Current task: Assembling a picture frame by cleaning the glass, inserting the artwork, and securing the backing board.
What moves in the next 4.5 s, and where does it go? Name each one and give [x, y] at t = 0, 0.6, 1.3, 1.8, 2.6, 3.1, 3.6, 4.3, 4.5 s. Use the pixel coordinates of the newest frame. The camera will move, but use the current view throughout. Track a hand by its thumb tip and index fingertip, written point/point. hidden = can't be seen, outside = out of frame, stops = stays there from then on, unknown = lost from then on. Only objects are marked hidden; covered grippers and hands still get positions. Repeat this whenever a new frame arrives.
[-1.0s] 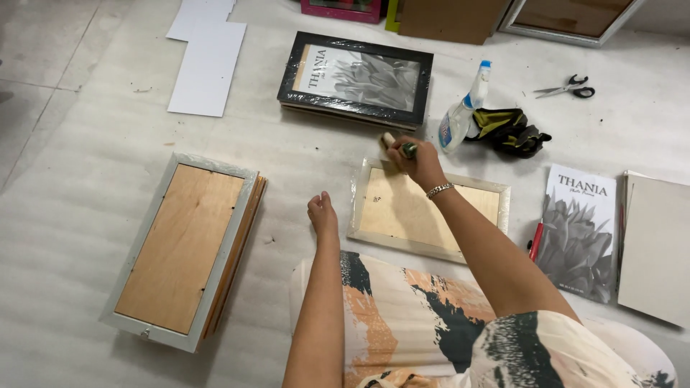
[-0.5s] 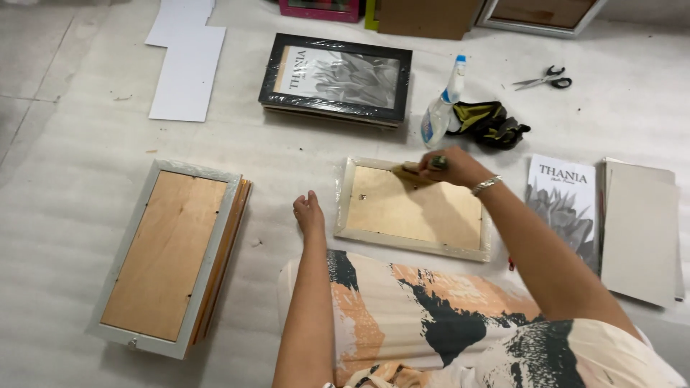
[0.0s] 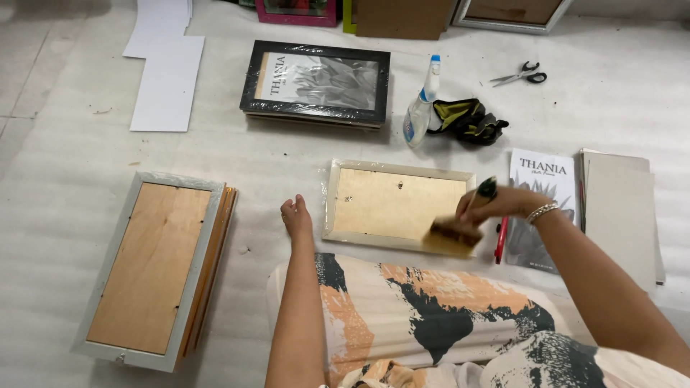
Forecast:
wooden paintbrush with green-tipped handle: [464, 222] [432, 191] [372, 192] [351, 200] [453, 134] [454, 100] [450, 109] [437, 121] [437, 121]
left hand: [298, 196]/[292, 202] [298, 195]/[292, 201] [298, 193]/[292, 199] [298, 192]/[293, 197] [307, 194]/[299, 196] [310, 196]/[300, 196] [311, 196]/[301, 196] [315, 198]/[307, 198] [322, 201]/[308, 197]
right hand: [463, 222]/[459, 218] [435, 187]/[429, 179] [378, 191]/[373, 189] [347, 198]/[345, 193] [448, 155]/[446, 147] [448, 113]/[451, 105] [452, 132]/[442, 113] [467, 218]/[470, 209] [456, 218]/[471, 205]

